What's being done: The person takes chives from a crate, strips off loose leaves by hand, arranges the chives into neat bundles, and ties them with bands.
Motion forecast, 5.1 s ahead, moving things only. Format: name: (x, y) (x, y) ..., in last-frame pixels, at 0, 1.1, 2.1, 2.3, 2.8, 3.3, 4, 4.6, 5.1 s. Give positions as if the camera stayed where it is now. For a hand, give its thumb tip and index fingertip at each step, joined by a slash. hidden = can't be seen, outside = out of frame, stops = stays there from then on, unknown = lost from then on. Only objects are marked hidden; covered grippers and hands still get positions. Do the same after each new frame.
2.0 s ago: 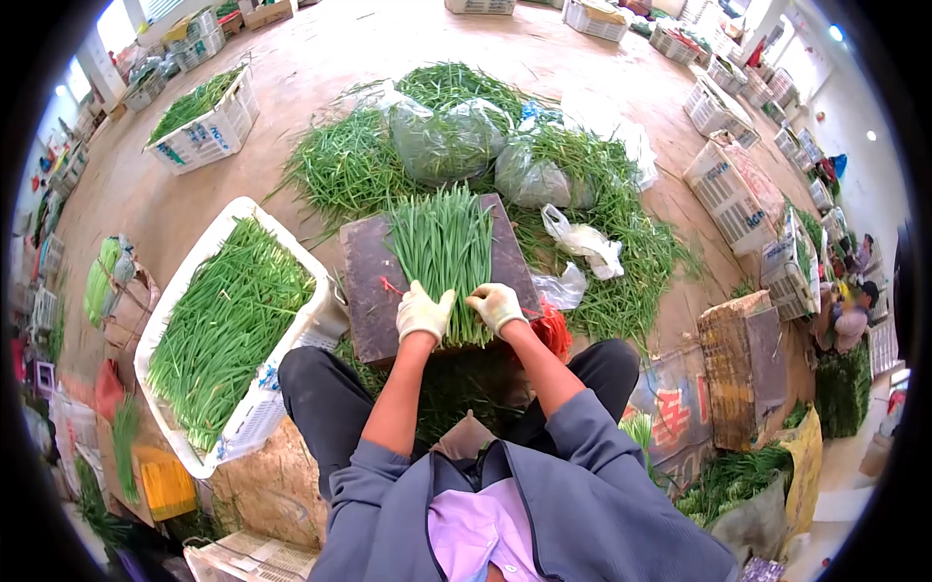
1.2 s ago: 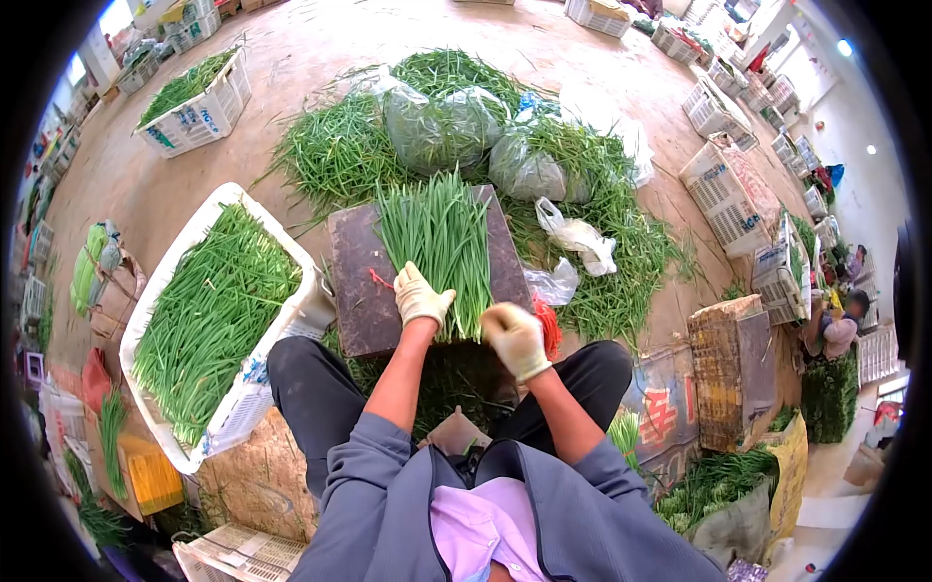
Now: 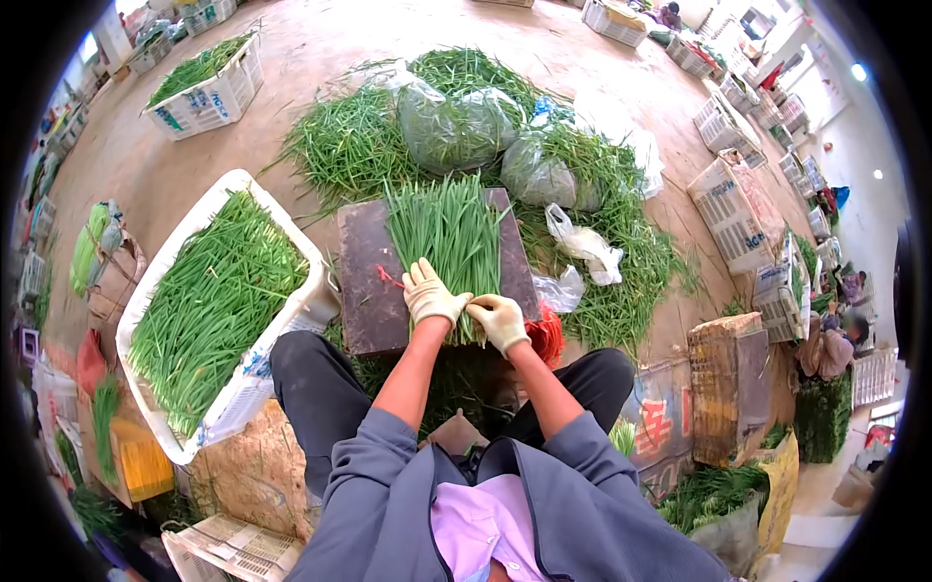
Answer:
bunch of green chives: hidden hidden hidden (178, 345) (177, 348) (186, 342) (181, 336) (225, 319) (276, 328)
left hand: (468, 298)/(418, 259) (154, 368)/(128, 329) (197, 385)/(169, 371) (193, 391)/(163, 376) (166, 377)/(154, 374) (174, 378)/(178, 377) (179, 387)/(171, 376) (162, 399)/(132, 395) (272, 321)/(310, 301)
right hand: (474, 308)/(473, 306) (404, 408)/(402, 383) (189, 381)/(197, 377) (204, 358)/(216, 348) (182, 366)/(200, 374) (195, 362)/(205, 367) (184, 364)/(192, 367) (299, 402)/(283, 388) (381, 404)/(335, 427)

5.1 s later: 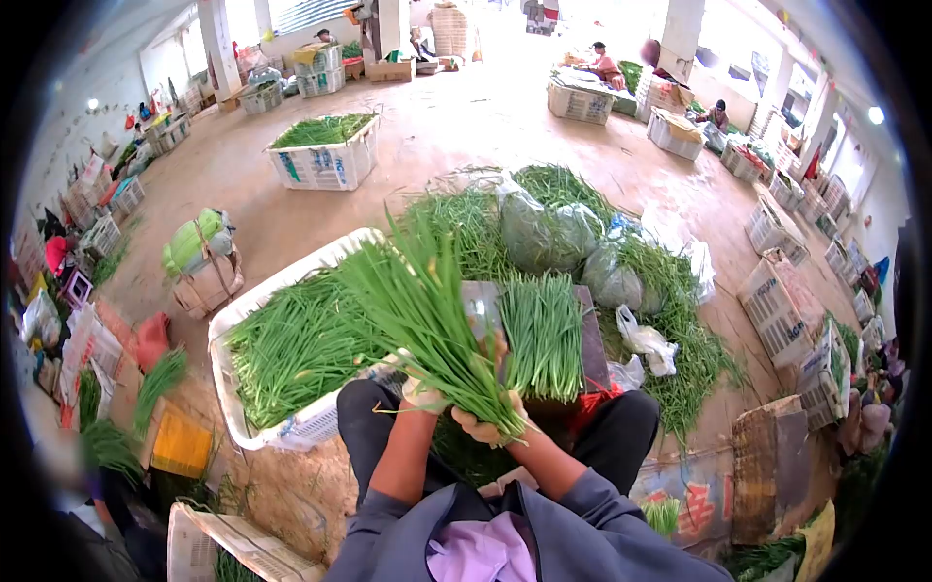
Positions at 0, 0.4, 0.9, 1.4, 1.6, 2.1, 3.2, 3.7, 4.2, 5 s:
bunch of green chives: (434, 335) (445, 356) (407, 349) (380, 324) (397, 330) (366, 335) (348, 337) (342, 339) (347, 339) (336, 344)
left hand: (421, 336)/(461, 324) (443, 335)/(459, 329) (394, 324)/(398, 318) (384, 303)/(386, 301) (403, 315)/(403, 313) (349, 311)/(354, 305) (317, 306)/(325, 303) (319, 311)/(324, 311) (334, 317)/(334, 315) (312, 322)/(322, 322)
right hand: (509, 397)/(464, 415) (508, 377)/(475, 380) (531, 357)/(526, 374) (453, 390)/(468, 342) (439, 365)/(450, 333) (478, 383)/(480, 358) (471, 416)/(470, 398) (472, 407)/(474, 397) (438, 396)/(441, 403) (472, 416)/(475, 411)

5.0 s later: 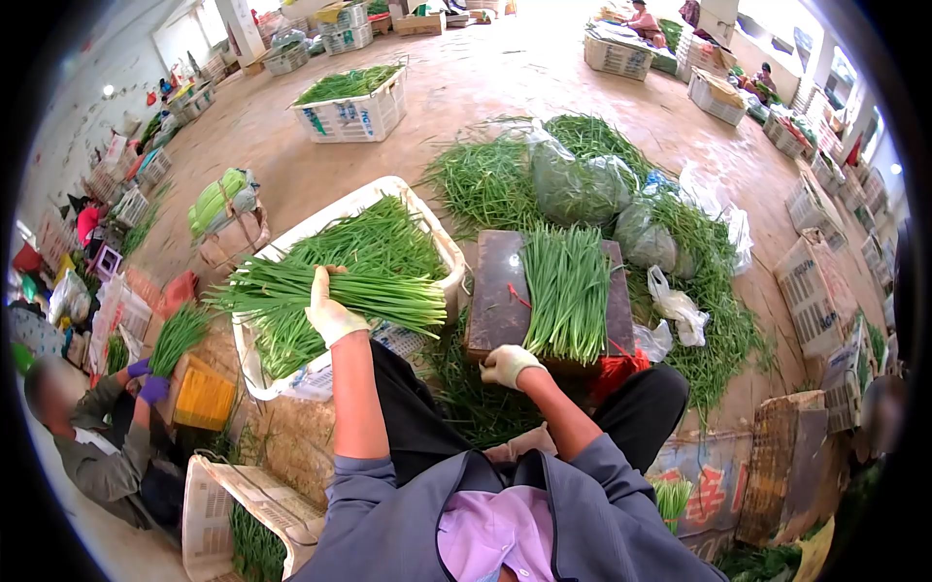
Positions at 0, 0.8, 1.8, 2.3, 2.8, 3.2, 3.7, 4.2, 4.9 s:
bunch of green chives: (339, 292) (365, 290) (401, 290) (382, 289) (385, 291) (395, 281) (388, 283) (404, 287) (393, 314)
left hand: (316, 271)/(326, 271) (357, 268)/(351, 263) (385, 267)/(395, 269) (351, 279)/(360, 276) (351, 291)/(363, 279) (360, 280)/(373, 268) (353, 278)/(366, 268) (373, 269)/(388, 265) (354, 278)/(368, 259)
right hand: (484, 371)/(488, 366) (460, 329)/(465, 316) (478, 299)/(477, 295) (503, 353)/(496, 343) (507, 306)/(502, 302) (473, 314)/(469, 306) (491, 366)/(484, 346) (476, 299)/(482, 287) (527, 332)/(520, 336)

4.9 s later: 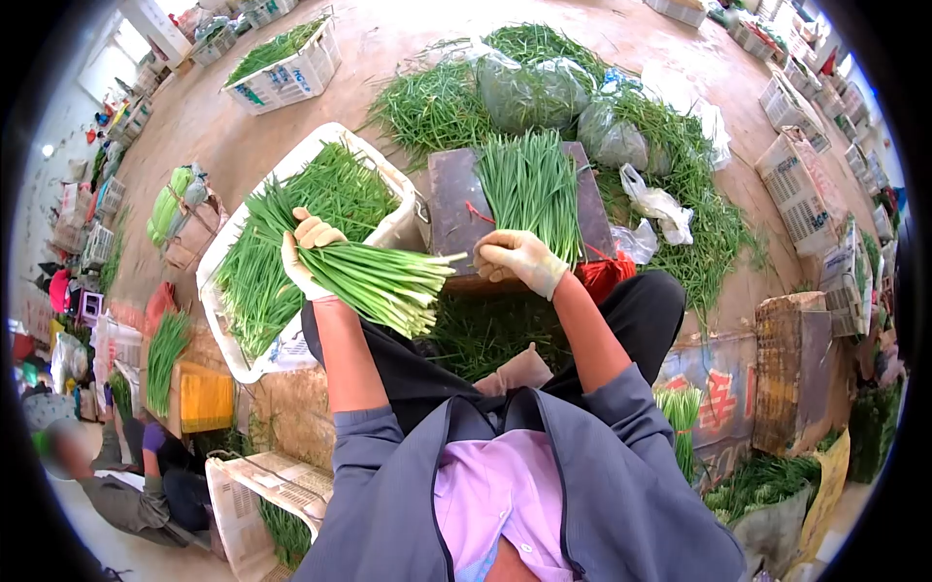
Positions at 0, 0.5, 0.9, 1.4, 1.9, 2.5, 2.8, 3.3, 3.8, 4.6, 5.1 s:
bunch of green chives: (335, 260) (363, 261) (390, 220) (441, 210) (415, 252) (391, 250) (373, 238) (365, 228) (323, 225) (333, 217) (343, 234)
left hand: (286, 235)/(297, 211) (320, 238)/(339, 207) (370, 202)/(403, 183) (387, 234)/(393, 233) (389, 222)/(417, 195) (370, 219)/(383, 201) (344, 201)/(350, 194) (350, 193)/(351, 189) (282, 191)/(288, 195) (264, 201)/(274, 201) (280, 206)/(288, 205)
right hand: (484, 249)/(478, 255) (435, 274)/(441, 262) (409, 308)/(402, 269) (438, 273)/(436, 258) (445, 313)/(435, 307) (490, 216)/(481, 218) (476, 246)/(475, 216) (419, 257)/(413, 248) (466, 298)/(473, 292) (419, 290)/(425, 252) (473, 319)/(469, 309)

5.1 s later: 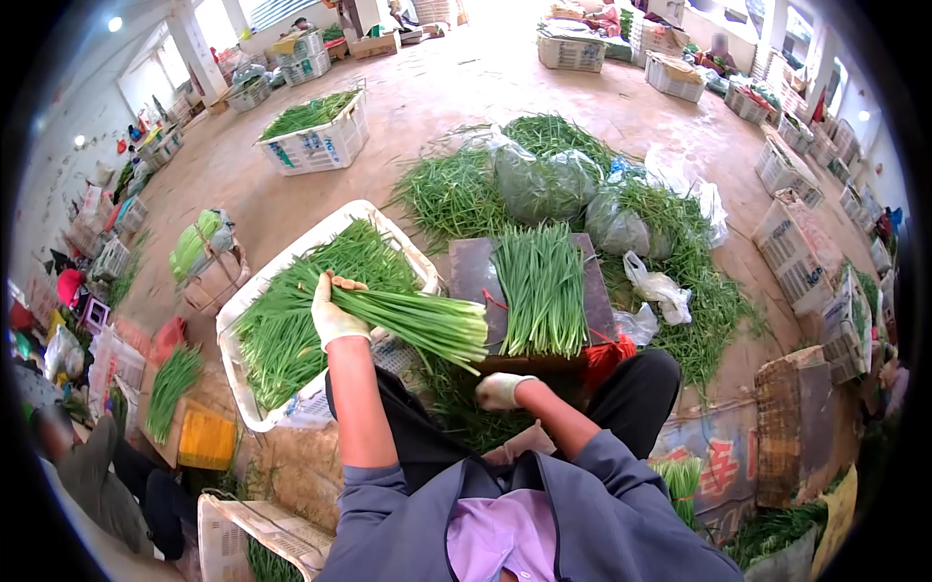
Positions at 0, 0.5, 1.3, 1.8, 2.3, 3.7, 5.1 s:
bunch of green chives: (376, 308) (386, 325) (381, 326) (375, 317) (396, 303) (363, 306) (360, 307)
left hand: (321, 274)/(328, 274) (339, 289)/(349, 280) (336, 290)/(347, 280) (343, 289)/(350, 280) (386, 283)/(394, 280) (327, 274)/(334, 278) (326, 276)/(333, 281)
right hand: (485, 395)/(481, 386) (522, 291)/(511, 288) (460, 337)/(458, 323) (501, 357)/(497, 349) (432, 330)/(436, 322) (486, 387)/(482, 367) (458, 342)/(458, 332)

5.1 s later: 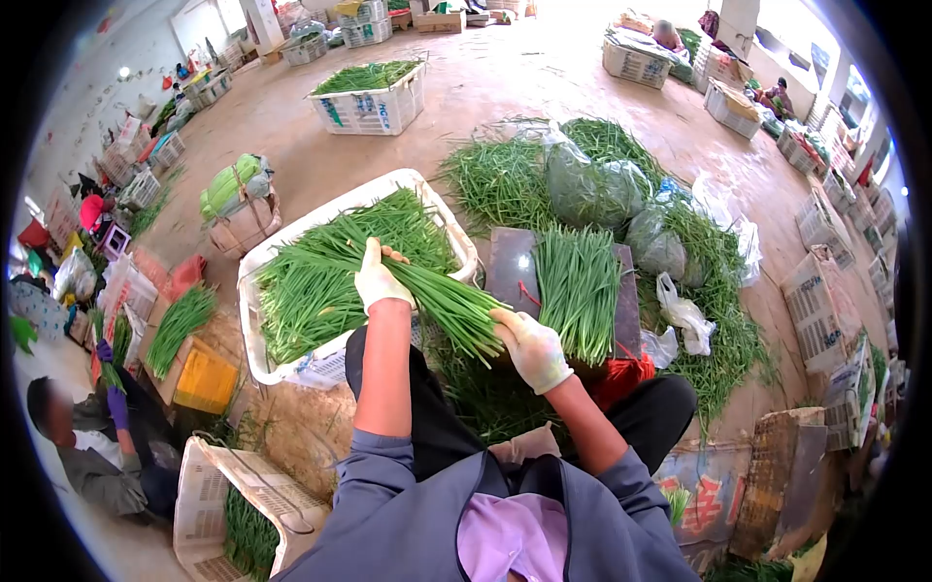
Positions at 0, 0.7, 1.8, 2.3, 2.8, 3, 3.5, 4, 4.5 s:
bunch of green chives: (400, 276) (404, 280) (454, 287) (463, 299) (503, 291) (480, 278) (386, 268) (388, 278) (368, 280)
left hand: (371, 238)/(378, 245) (378, 244)/(380, 252) (463, 264)/(458, 254) (478, 278)/(479, 271) (495, 273)/(499, 256) (504, 297)/(498, 281) (383, 246)/(387, 239) (381, 261)/(389, 249) (356, 267)/(361, 252)
right hand: (497, 330)/(498, 319) (474, 329)/(475, 328) (487, 285)/(487, 274) (531, 259)/(541, 234) (489, 319)/(491, 299) (481, 312)/(483, 290) (518, 352)/(523, 351) (475, 304)/(476, 285) (448, 347)/(449, 333)

